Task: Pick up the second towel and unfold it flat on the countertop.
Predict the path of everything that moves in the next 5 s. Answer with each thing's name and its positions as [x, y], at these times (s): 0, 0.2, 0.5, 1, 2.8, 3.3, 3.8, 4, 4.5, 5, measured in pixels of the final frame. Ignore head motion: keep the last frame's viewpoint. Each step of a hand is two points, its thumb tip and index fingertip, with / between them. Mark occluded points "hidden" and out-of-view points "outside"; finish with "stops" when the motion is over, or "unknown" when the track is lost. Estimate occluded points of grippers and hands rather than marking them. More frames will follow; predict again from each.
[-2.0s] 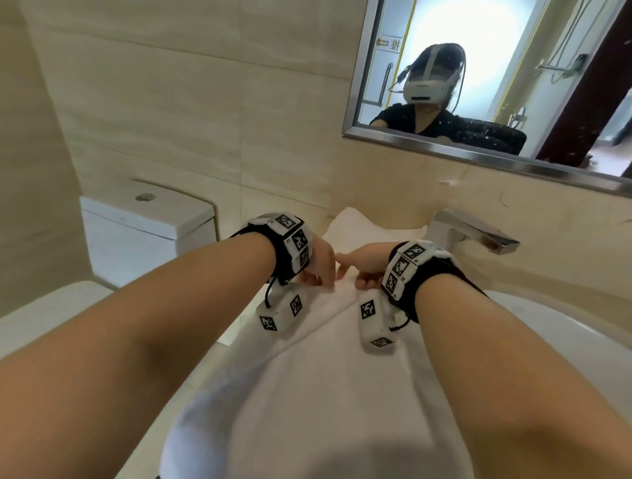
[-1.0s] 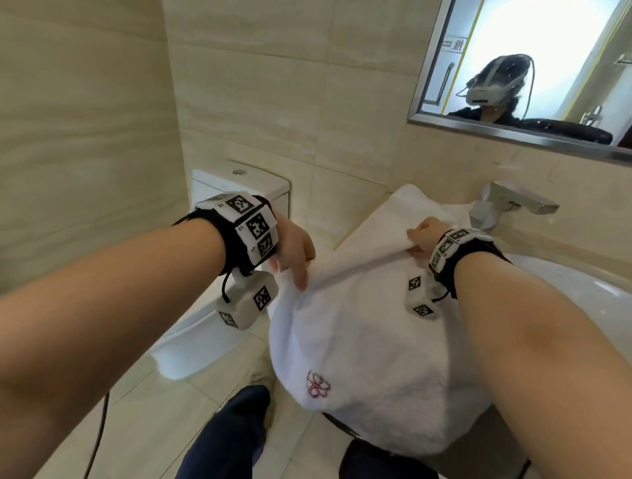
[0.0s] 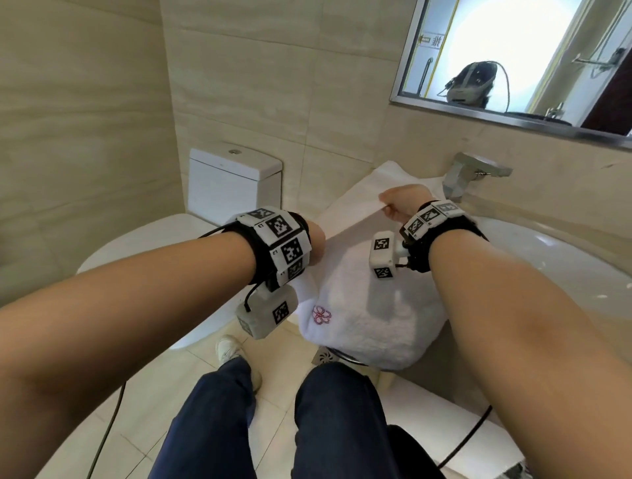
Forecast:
white towel with red flower logo: [367, 277] [380, 270] [396, 254] [397, 258] hidden [397, 238] [379, 239] [380, 235] [391, 241] [387, 233]
right hand: [380, 200]/[386, 197] [402, 199]/[400, 191] [422, 227]/[417, 209] [435, 229]/[424, 221] unknown

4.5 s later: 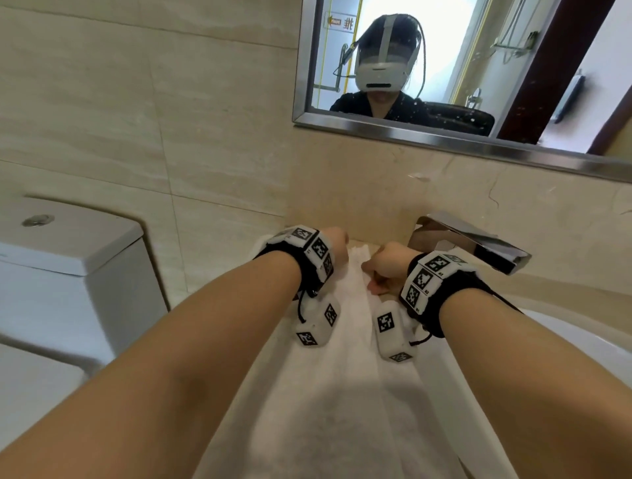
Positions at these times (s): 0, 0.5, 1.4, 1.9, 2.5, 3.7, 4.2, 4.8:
white towel with red flower logo: [336, 380] [325, 380] [359, 429] [371, 453] outside hidden hidden hidden
left hand: [341, 254]/[342, 242] [347, 231]/[343, 226] [388, 172]/[372, 174] [392, 169]/[377, 172] [441, 157]/[426, 151] unknown
right hand: [366, 269]/[368, 271] [367, 246]/[375, 237] [404, 210]/[387, 195] [423, 202]/[415, 199] [448, 165]/[434, 182] unknown

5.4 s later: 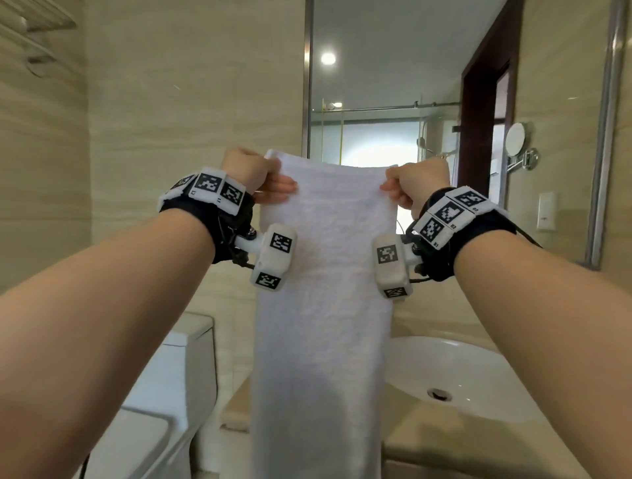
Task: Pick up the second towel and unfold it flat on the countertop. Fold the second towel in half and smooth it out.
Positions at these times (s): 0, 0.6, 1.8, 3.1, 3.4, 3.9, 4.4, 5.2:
white towel with red flower logo: [323, 331] [325, 346] [326, 384] [301, 405] [304, 410] [308, 415] [308, 416] [302, 426]
left hand: [279, 167]/[281, 175] [302, 268]/[300, 249] [313, 318]/[299, 297] [250, 399]/[247, 396] [249, 413]/[244, 430] [268, 430]/[265, 434] [240, 415]/[246, 442] [259, 469]/[260, 466]
right hand: [391, 179]/[391, 180] [339, 268]/[352, 245] [331, 305]/[347, 307] [336, 396]/[331, 400] [356, 430]/[360, 460] [351, 454]/[360, 461] [359, 437]/[353, 446] outside

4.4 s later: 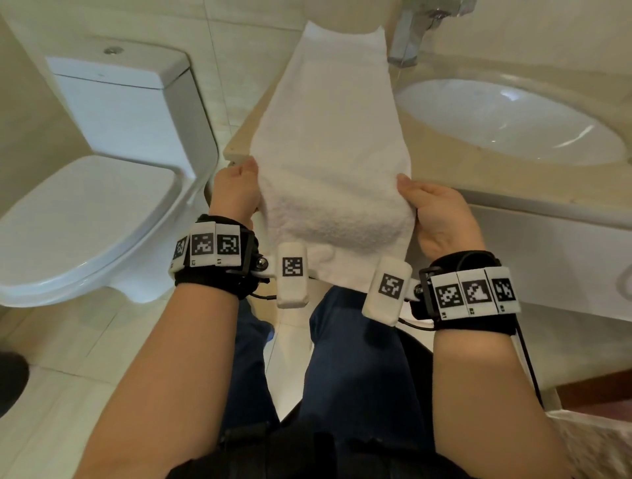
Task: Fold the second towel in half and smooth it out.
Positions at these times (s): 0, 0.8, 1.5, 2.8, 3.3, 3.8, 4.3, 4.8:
white towel with red flower logo: [336, 153] [328, 163] [318, 128] [335, 169] [335, 169] [332, 170] [331, 165] [330, 141]
left hand: [250, 152]/[262, 178] [280, 203]/[280, 201] [263, 243]/[273, 213] [264, 233]/[248, 222] [291, 217]/[278, 221] [277, 205]/[274, 217] [245, 185]/[238, 186] [309, 134]/[303, 131]
right hand: [396, 175]/[389, 183] [357, 221]/[356, 221] [365, 143]/[352, 136] [376, 244]/[373, 245] [366, 273]/[362, 261] [372, 255]/[375, 249] [409, 192]/[410, 197] [344, 140]/[354, 115]

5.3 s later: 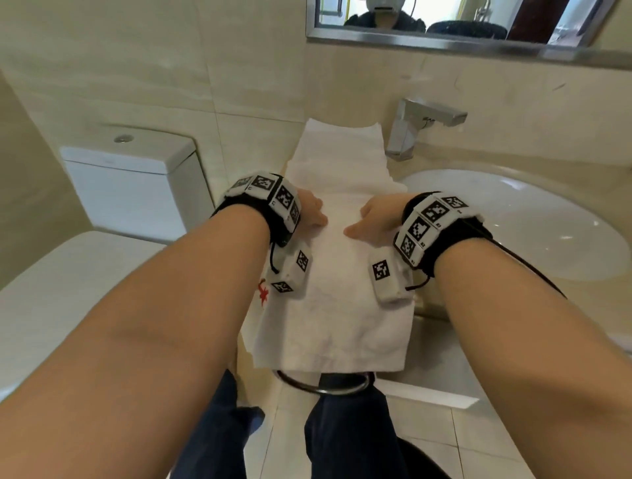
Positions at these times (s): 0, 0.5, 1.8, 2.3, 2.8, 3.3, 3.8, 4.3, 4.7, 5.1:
white towel with red flower logo: [336, 242] [335, 194] [329, 166] [329, 164] [329, 163] [327, 165] [328, 167] [330, 181] [334, 202] [336, 208]
left hand: [324, 216]/[311, 206] [325, 161]/[317, 157] [290, 210]/[268, 212] unknown
right hand: [342, 231]/[371, 236] [341, 173]/[360, 172] [305, 197]/[314, 203] [305, 211]/[320, 197] [309, 216]/[314, 180] [306, 218]/[308, 181] [307, 214]/[320, 193] [349, 234]/[356, 224] [353, 263]/[361, 247] [359, 285]/[366, 264]

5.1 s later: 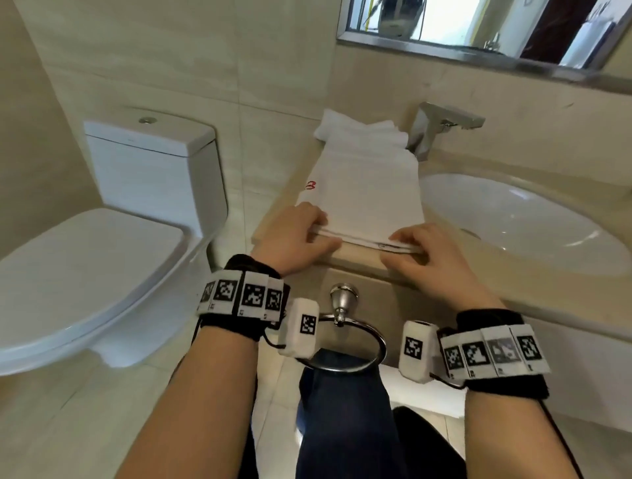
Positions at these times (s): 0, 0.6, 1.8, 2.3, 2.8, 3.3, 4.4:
white towel with red flower logo: [365, 183] [370, 198] [381, 195] [383, 195] [387, 194] [385, 193] [386, 198]
left hand: [340, 240]/[327, 223] [309, 246]/[316, 235] [328, 240]/[333, 234] [324, 235]/[331, 224] [334, 226]/[336, 218] [330, 219]/[339, 217] [321, 256]/[344, 241]
right hand: [382, 257]/[388, 239] [402, 274]/[400, 259] [431, 250]/[429, 239] [423, 260]/[414, 251] [443, 235]/[439, 245] [441, 240]/[444, 220] [435, 280]/[430, 262]

